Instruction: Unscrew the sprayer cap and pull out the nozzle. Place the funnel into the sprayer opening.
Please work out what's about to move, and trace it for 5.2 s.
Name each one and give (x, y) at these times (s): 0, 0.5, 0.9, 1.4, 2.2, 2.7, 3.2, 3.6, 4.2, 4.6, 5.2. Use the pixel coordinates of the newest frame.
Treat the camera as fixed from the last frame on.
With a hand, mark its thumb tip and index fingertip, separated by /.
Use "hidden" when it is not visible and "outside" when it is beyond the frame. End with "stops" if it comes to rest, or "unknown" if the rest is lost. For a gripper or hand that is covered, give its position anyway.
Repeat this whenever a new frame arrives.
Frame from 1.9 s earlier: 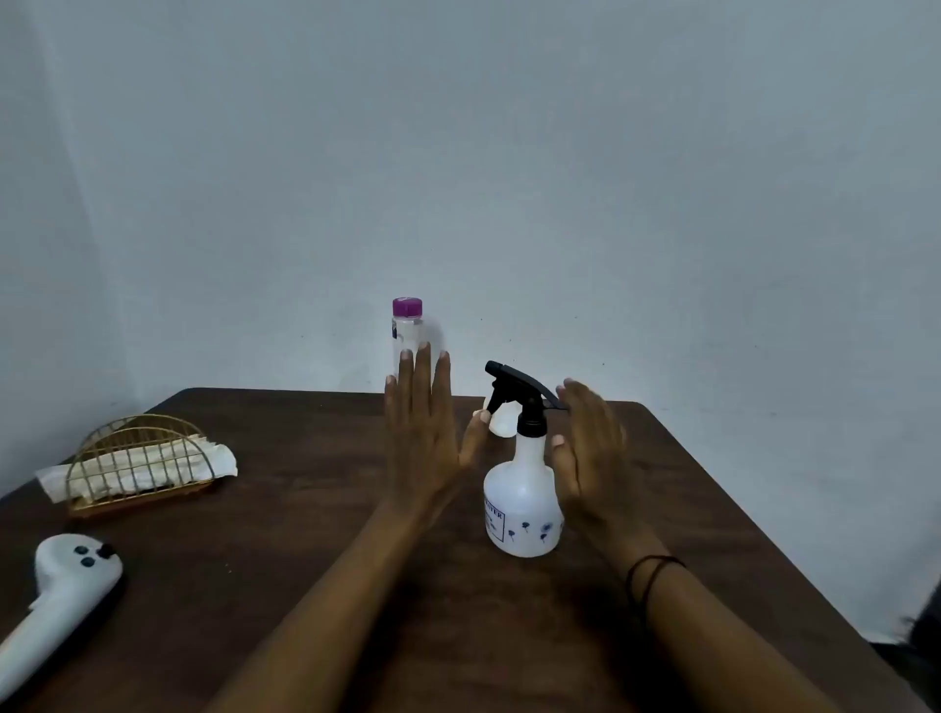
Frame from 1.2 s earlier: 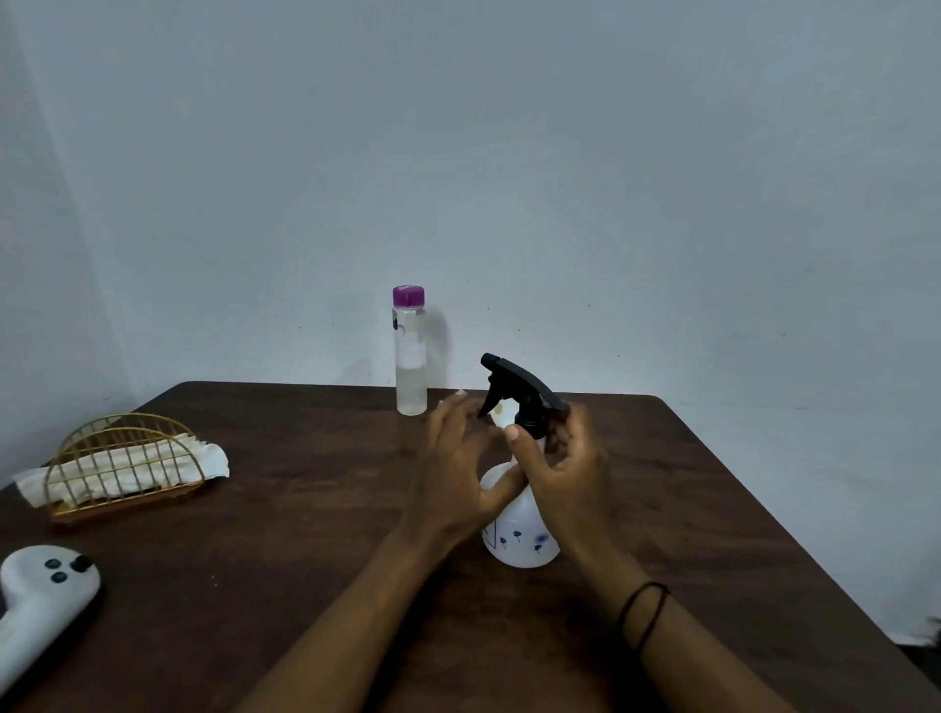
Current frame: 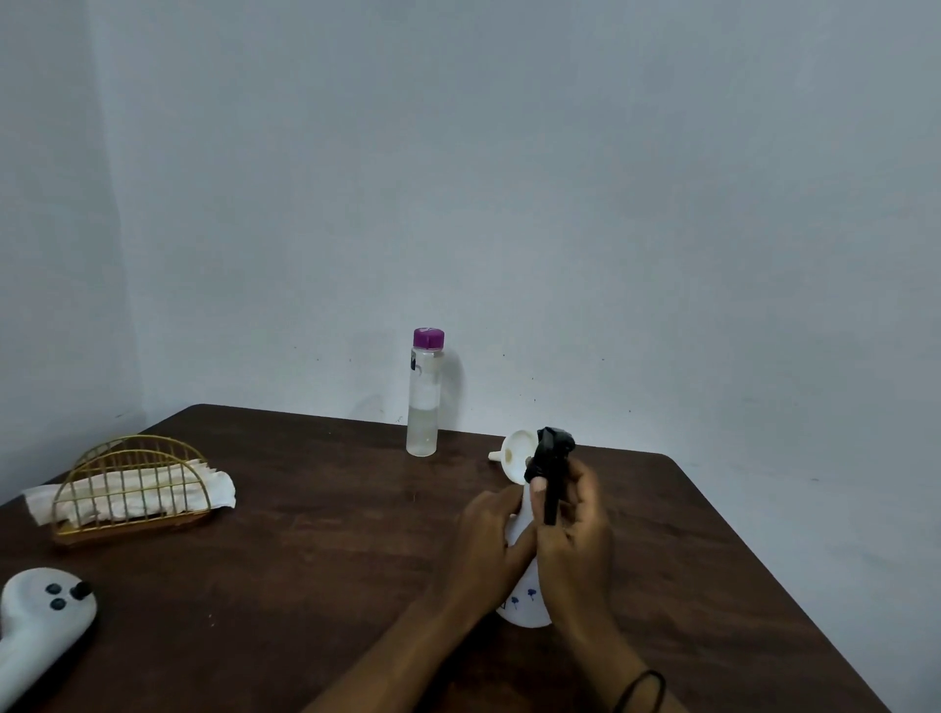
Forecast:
black trigger spray nozzle with tube: (551, 457) (553, 453) (553, 453) (554, 448) (570, 430) (638, 315) (640, 323) (603, 473) (578, 493) (599, 498) (599, 498)
left hand: (539, 501)/(532, 521) (539, 499)/(528, 524) (534, 490)/(533, 517) (537, 492)/(539, 503) (548, 506)/(530, 513) (554, 510)/(528, 501) (549, 510)/(526, 501) (552, 518)/(531, 505) (537, 514)/(514, 507) (519, 503)/(496, 497) (519, 508)/(497, 493)
right hand: (531, 481)/(546, 453) (543, 476)/(550, 454) (529, 477)/(538, 463) (526, 471)/(537, 463) (548, 457)/(550, 440) (609, 342)/(612, 330) (629, 345)/(639, 330) (614, 489)/(620, 490) (582, 479)/(597, 467) (498, 476)/(527, 466) (494, 463)/(534, 444)

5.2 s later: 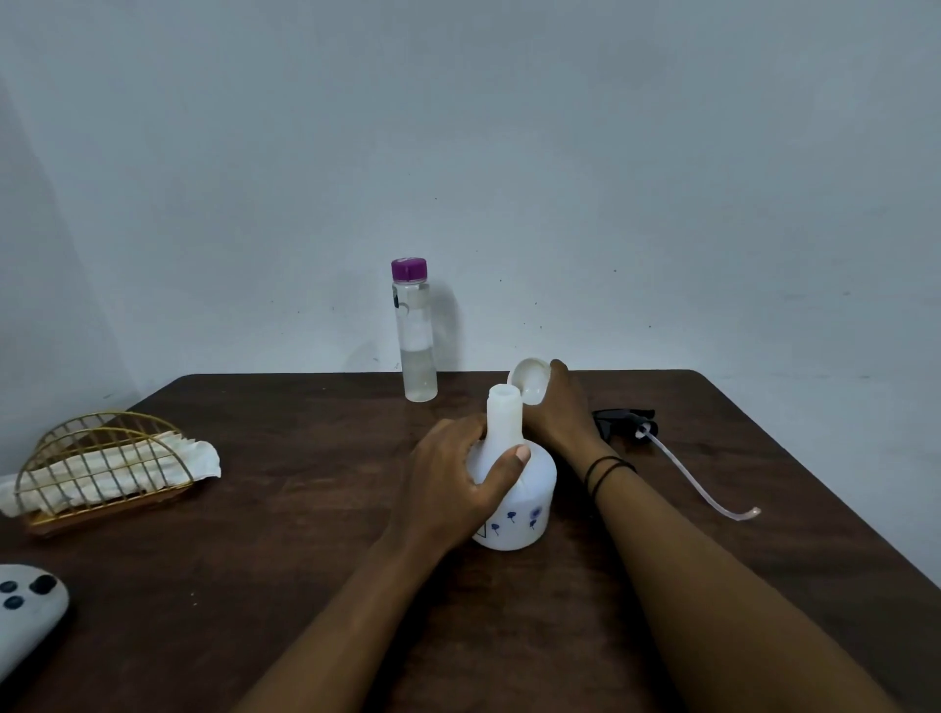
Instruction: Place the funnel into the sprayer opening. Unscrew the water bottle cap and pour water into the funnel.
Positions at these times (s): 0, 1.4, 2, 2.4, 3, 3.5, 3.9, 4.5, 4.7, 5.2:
white plastic funnel: (529, 381) (513, 317) (504, 347) stops
clear water bottle: (416, 341) (416, 341) (416, 341) (416, 341) (416, 341) (399, 341) (413, 338) (411, 342) (399, 357) (354, 420)
purple bottle cap: (409, 269) (409, 269) (409, 269) (409, 269) (409, 269) (402, 266) (419, 268) (413, 273) (404, 280) (363, 308)
left hand: (523, 447)/(499, 432) (520, 430)/(504, 415) (522, 428)/(509, 416) (528, 430)/(512, 419) (423, 442)/(429, 424) (379, 394)/(386, 387) (369, 363)/(362, 345) (371, 369)/(359, 349) (360, 363)/(351, 344) (312, 339)/(344, 348)
right hand: (498, 399)/(543, 374) (492, 309)/(521, 249) (477, 352)/(503, 282) (472, 355)/(504, 272) (345, 392)/(343, 356) (372, 349)/(400, 324) (387, 335)/(426, 312) (386, 330)/(419, 315) (370, 341)/(400, 327) (323, 394)/(339, 374)

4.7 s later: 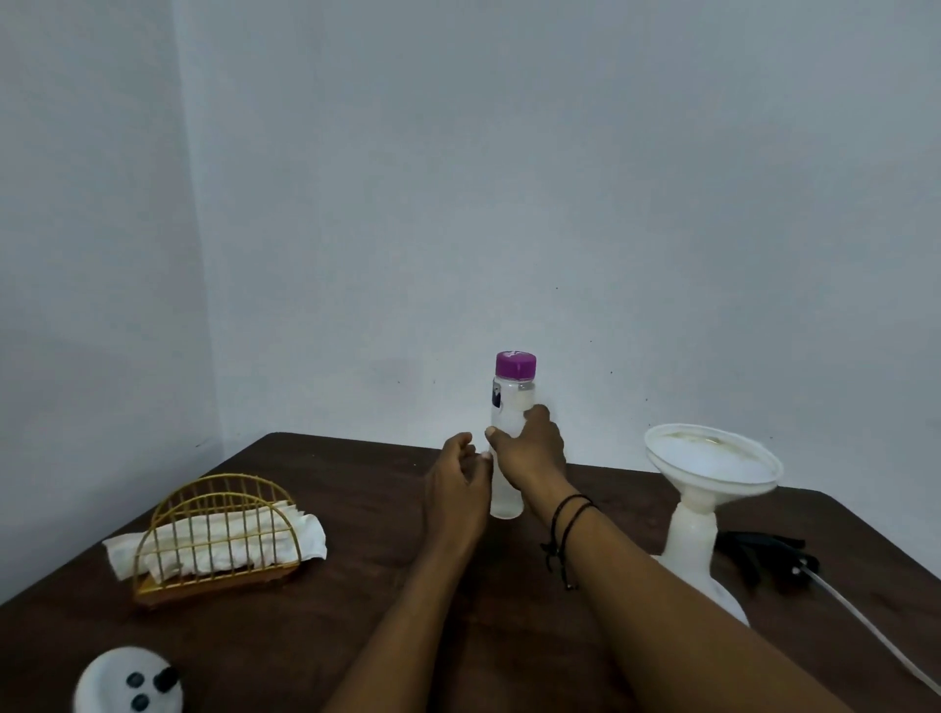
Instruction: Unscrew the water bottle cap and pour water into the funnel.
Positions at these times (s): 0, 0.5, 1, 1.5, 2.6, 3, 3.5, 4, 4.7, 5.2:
clear water bottle: (510, 445) (502, 525) (567, 642) (561, 640) (582, 644) (591, 640) (604, 650) (616, 655) outside outside
purple bottle cap: (515, 365) (510, 404) (589, 479) (580, 481) (607, 488) (608, 478) (611, 481) (637, 483) (596, 529) (615, 535)
left hand: (482, 451)/(470, 429) (480, 432)/(507, 444) (590, 470)/(584, 438) (579, 502)/(573, 434) (589, 488)/(613, 429) (618, 484)/(603, 428) (673, 483)/(608, 423) (666, 479)/(636, 432) (630, 537)/(637, 520) (708, 590)/(651, 537)
right hand: (490, 427)/(517, 415) (483, 493)/(499, 472) (533, 610)/(562, 540) (521, 619)/(562, 537) (536, 619)/(574, 538) (542, 612)/(583, 534) (554, 627)/(610, 574) (571, 625)/(614, 555) outside (932, 541)/(879, 447)

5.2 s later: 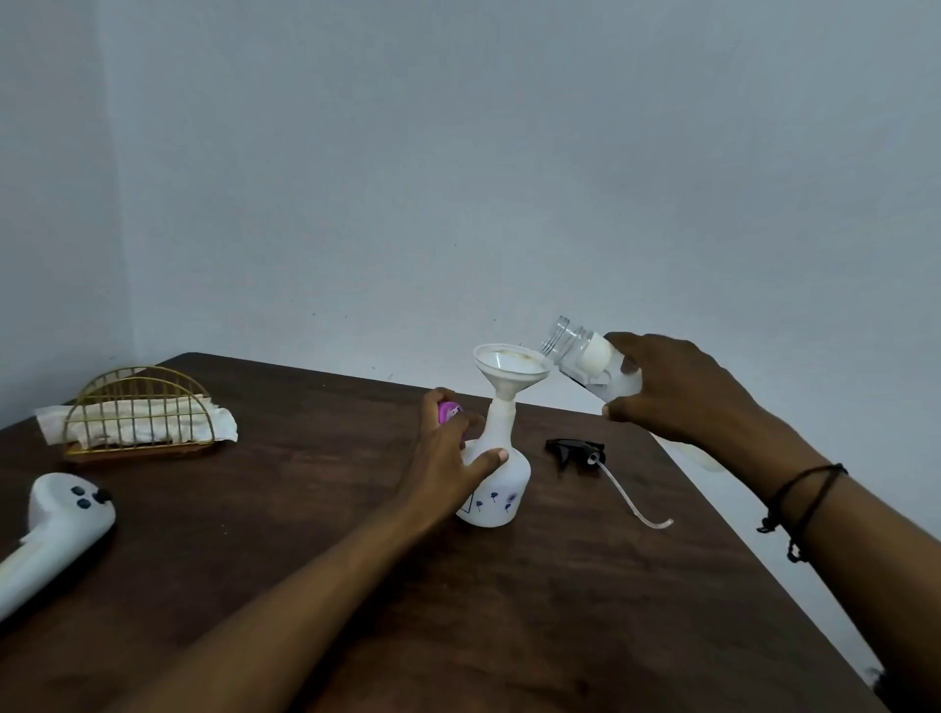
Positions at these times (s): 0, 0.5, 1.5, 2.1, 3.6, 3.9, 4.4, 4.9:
clear water bottle: (637, 391) (640, 386) (636, 377) (635, 372) (640, 359) (643, 351) (644, 331) (631, 307)
purple bottle cap: (448, 413) (450, 412) (470, 390) stops
left hand: (504, 449)/(479, 421) (498, 447)/(479, 429) (511, 397)/(500, 398) (509, 395)/(503, 392) (511, 396)/(501, 400) (511, 395)/(503, 401) (511, 394)/(504, 396) (512, 395)/(502, 392)
right hand: (613, 409)/(603, 358) (615, 406)/(597, 352) (607, 396)/(585, 338) (614, 392)/(591, 343) (627, 372)/(588, 316) (629, 363)/(588, 310) (626, 342)/(586, 313) (639, 344)/(592, 307)

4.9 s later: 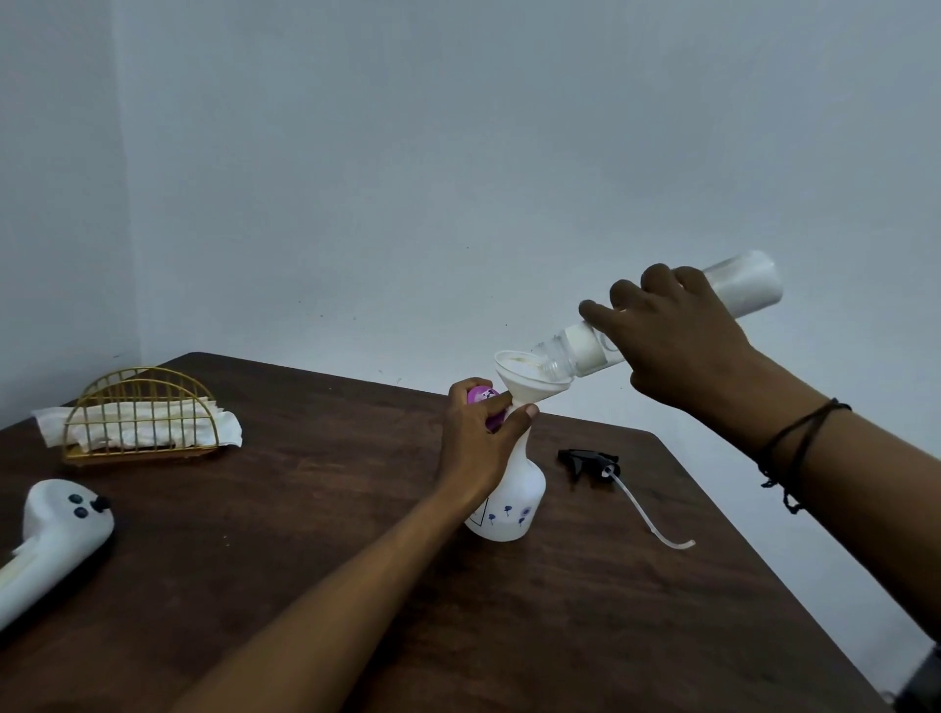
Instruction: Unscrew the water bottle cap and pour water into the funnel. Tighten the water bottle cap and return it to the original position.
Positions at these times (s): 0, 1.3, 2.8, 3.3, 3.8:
white plastic funnel: (531, 376) (532, 378) (564, 383) stops
clear water bottle: (657, 318) (665, 344) (490, 500) stops
purple bottle cap: (485, 403) (483, 407) (511, 369) stops
left hand: (529, 406)/(517, 402) (529, 409)/(510, 398) (525, 367)/(532, 345) (487, 338)/(521, 347) (485, 337)/(524, 344)
right hand: (665, 356)/(616, 316) (664, 374)/(621, 314) (455, 485)/(508, 433) (467, 485)/(503, 422) (465, 486)/(516, 420)

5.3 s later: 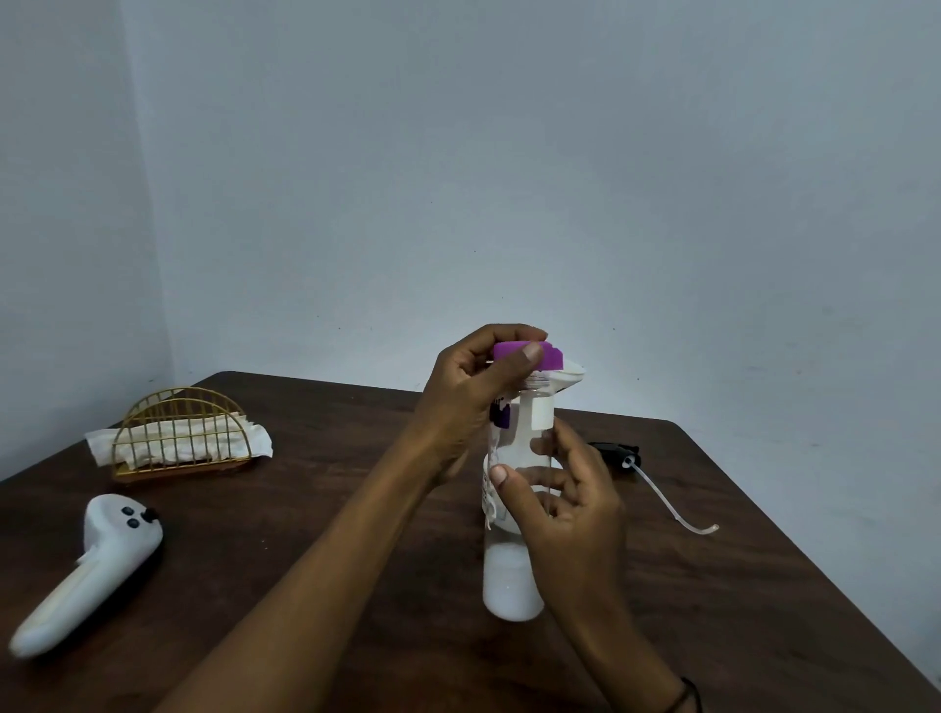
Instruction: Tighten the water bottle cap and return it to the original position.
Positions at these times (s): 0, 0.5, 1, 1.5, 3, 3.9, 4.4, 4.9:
clear water bottle: (518, 497) (518, 496) (520, 494) (524, 492) (523, 498) (512, 499) (482, 470) (436, 434)
purple bottle cap: (526, 357) (522, 356) (534, 363) (538, 368) (515, 356) (534, 373) (492, 349) (446, 330)
left hand: (541, 350)/(542, 342) (533, 355)/(535, 345) (549, 373)/(546, 345) (513, 334)/(548, 340) (548, 375)/(520, 341) (522, 346)/(522, 335) (456, 312)/(500, 343) (432, 337)/(439, 337)
right hand: (495, 470)/(538, 419) (490, 474)/(540, 417) (491, 473)/(548, 416) (510, 476)/(544, 415) (493, 481)/(535, 422) (495, 479)/(534, 422) (463, 452)/(501, 393) (420, 414)/(445, 375)

